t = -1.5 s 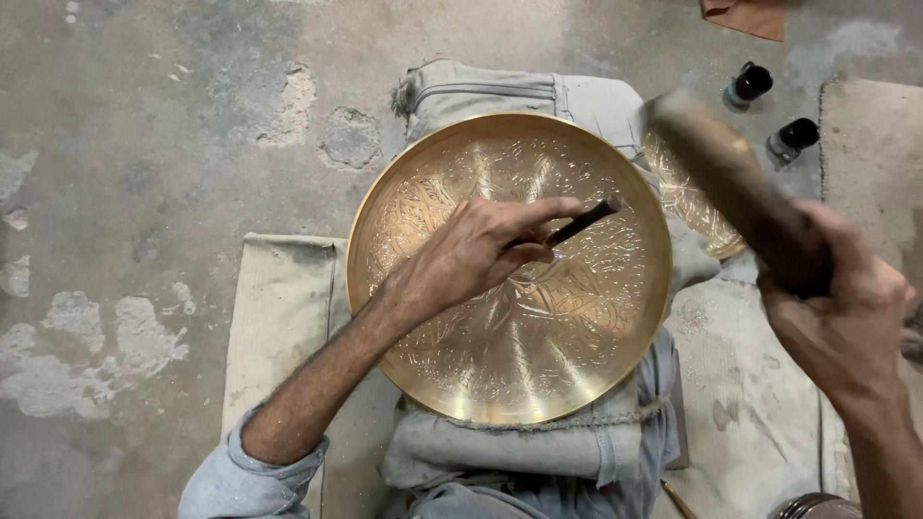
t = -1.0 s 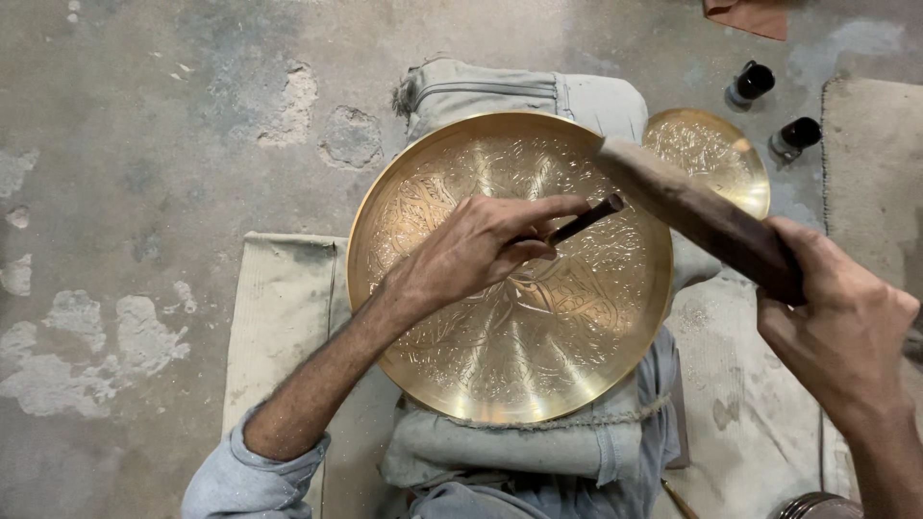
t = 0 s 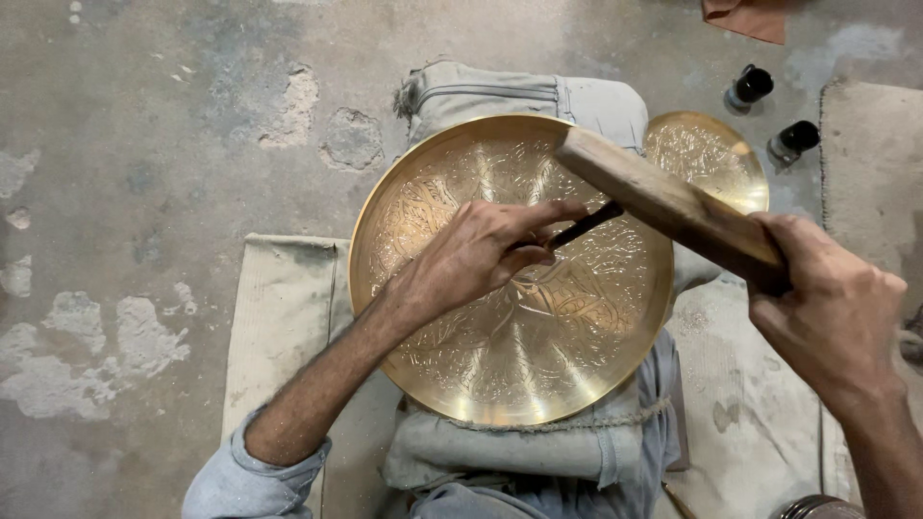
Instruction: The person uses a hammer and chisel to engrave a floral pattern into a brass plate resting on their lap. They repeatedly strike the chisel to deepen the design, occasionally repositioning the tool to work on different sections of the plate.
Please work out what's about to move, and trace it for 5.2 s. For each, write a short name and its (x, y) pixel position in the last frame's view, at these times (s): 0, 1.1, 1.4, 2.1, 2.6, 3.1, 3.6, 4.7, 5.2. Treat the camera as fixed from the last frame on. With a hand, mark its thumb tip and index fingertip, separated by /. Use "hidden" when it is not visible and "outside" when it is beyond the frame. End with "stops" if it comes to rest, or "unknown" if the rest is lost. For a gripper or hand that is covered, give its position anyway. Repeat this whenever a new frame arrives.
wooden mallet stick: (678, 209) (687, 219) (729, 190) (683, 211) (698, 233) (723, 206) (703, 221) (708, 236) (709, 241)
right hand: (756, 268)/(758, 233) (770, 276)/(766, 210) (767, 263)/(786, 203) (759, 276)/(760, 218) (765, 295)/(766, 237) (755, 283)/(787, 211) (783, 286)/(772, 213) (779, 304)/(784, 235) (780, 298)/(786, 245)

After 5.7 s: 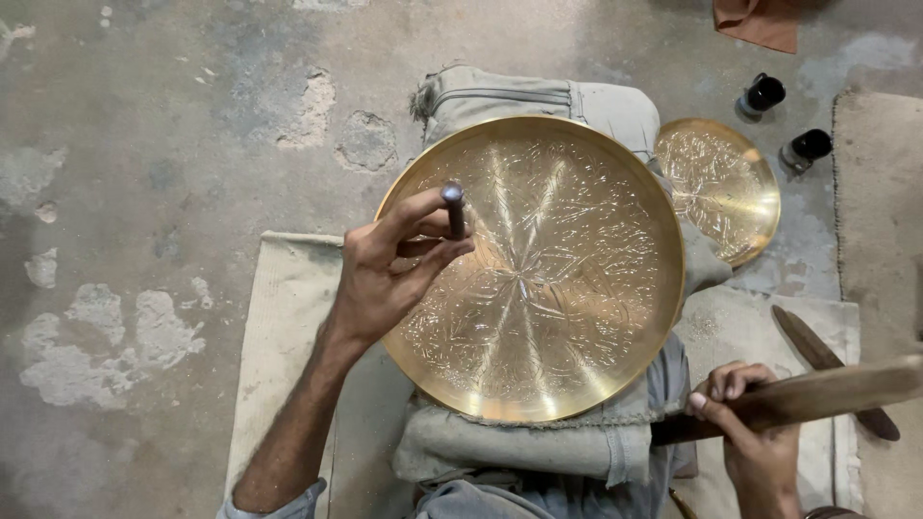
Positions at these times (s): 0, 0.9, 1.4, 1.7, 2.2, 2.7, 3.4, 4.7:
dark metal chisel: (456, 216) (551, 150) (519, 158) (416, 251) (440, 144) (563, 170) (617, 195) (625, 192)
wooden mallet stick: (800, 399) (826, 289) (775, 164) (713, 174) (664, 282) (719, 287) (809, 226) (800, 208)
large engraved brass plate: (526, 270) (526, 270) (524, 264) (522, 266) (508, 266) (521, 268) stops
left hand: (463, 245)/(457, 193) (548, 183)/(550, 132) (525, 189)/(517, 140) (434, 265)/(416, 232) (446, 166)/(433, 130) (555, 197)/(570, 146) (585, 220)/(616, 174) (591, 225)/(620, 174)
right hand: (698, 404)/(731, 398) (720, 352)/(736, 334) (734, 280)/(763, 227) (683, 257)/(706, 223) (631, 361)/(655, 328) (671, 357)/(693, 325) (773, 313)/(827, 253) (849, 304)/(866, 213)

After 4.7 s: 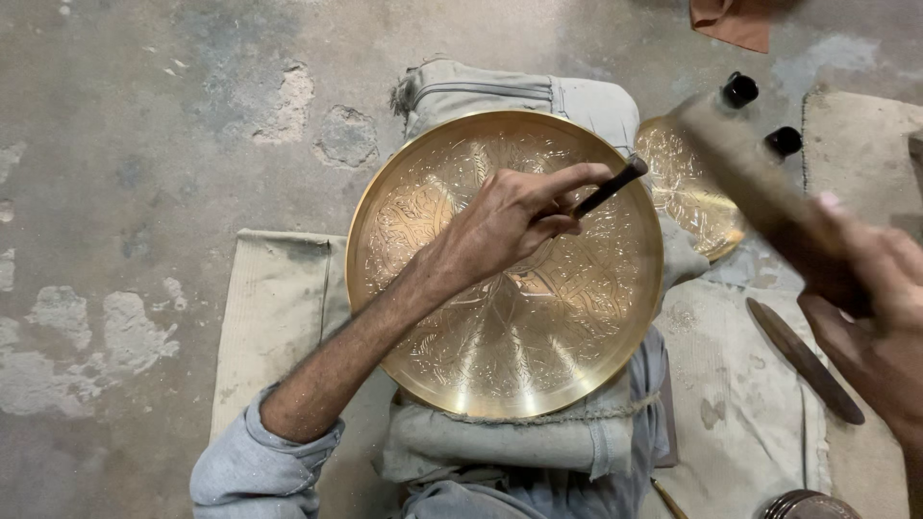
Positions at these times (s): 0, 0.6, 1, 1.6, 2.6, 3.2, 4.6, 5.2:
wooden mallet stick: (772, 206) (762, 210) (781, 217) (758, 208) (753, 202) (866, 161) (752, 203) (866, 158)
right hand: (817, 297)/(832, 210) (830, 284)/(840, 203) (815, 291)/(827, 206) (826, 277)/(832, 195) (821, 274)/(823, 197) (816, 268)/(820, 189) (815, 260)/(821, 186) (796, 254)/(828, 207)

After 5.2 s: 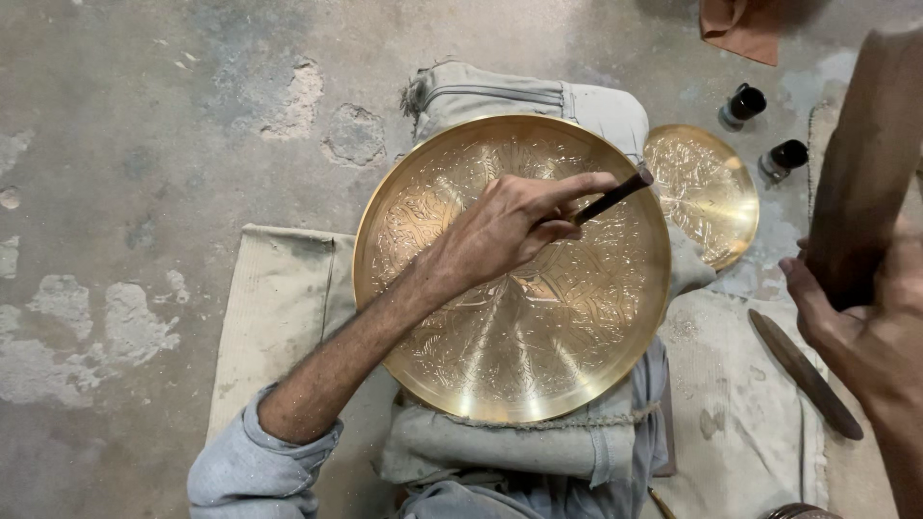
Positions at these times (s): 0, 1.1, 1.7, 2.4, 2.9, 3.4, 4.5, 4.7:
wooden mallet stick: (868, 173) (742, 214) (836, 182) (743, 206) (743, 202) (739, 203) (827, 171) (827, 182)
right hand: (796, 267)/(829, 221) (812, 283)/(810, 217) (791, 261)/(820, 221) (801, 273)/(810, 204) (800, 272)/(811, 204) (797, 265)/(803, 199) (782, 257)/(818, 208) (786, 263)/(820, 206)

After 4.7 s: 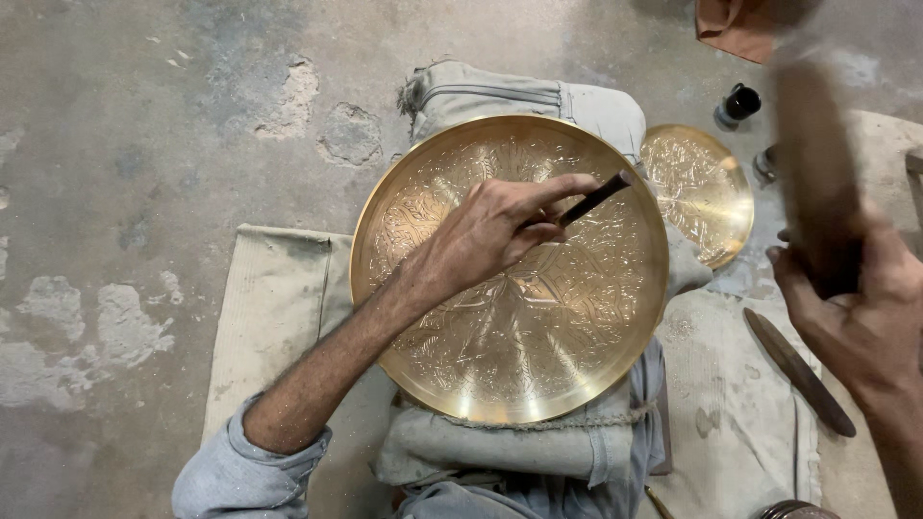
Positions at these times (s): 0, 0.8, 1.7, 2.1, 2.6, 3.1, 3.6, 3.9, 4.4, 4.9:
wooden mallet stick: (818, 180) (805, 164) (752, 189) (718, 202) (740, 190) (747, 180) (820, 139) (744, 176) (804, 154) (800, 159)
right hand: (778, 260)/(811, 203) (781, 251)/(815, 203) (787, 252)/(812, 190) (799, 271)/(785, 199) (781, 263)/(783, 197) (782, 253)/(791, 180) (773, 240)/(817, 194) (792, 255)/(798, 182) (779, 247)/(817, 190) (780, 249)/(811, 201)

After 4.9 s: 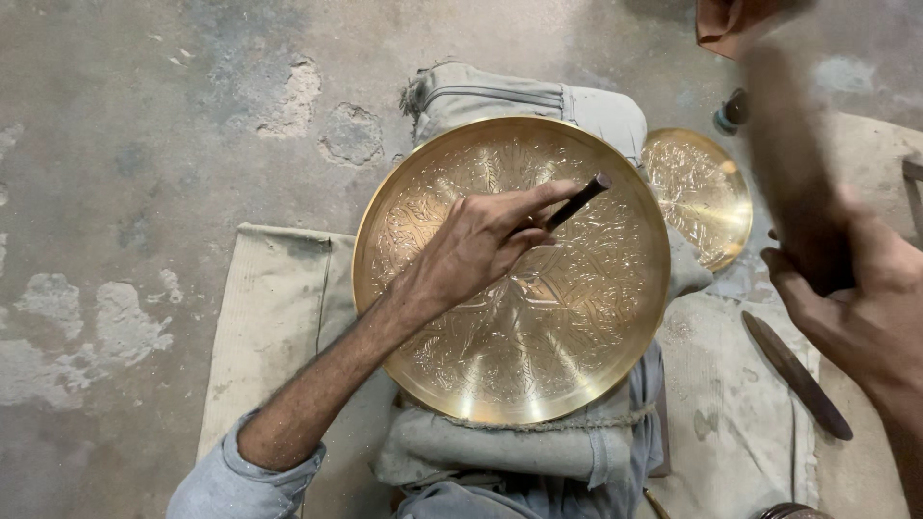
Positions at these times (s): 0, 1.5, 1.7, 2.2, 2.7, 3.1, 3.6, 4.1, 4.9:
wooden mallet stick: (798, 166) (688, 226) (772, 174) (784, 176) (721, 204) (780, 184) (712, 211) (693, 210) (842, 155)
right hand: (777, 255)/(808, 207) (776, 291)/(748, 215) (770, 258)/(789, 188) (773, 261)/(795, 193) (802, 270)/(796, 197) (778, 250)/(823, 182) (782, 270)/(781, 202) (782, 274)/(764, 208) (775, 241)/(814, 199)

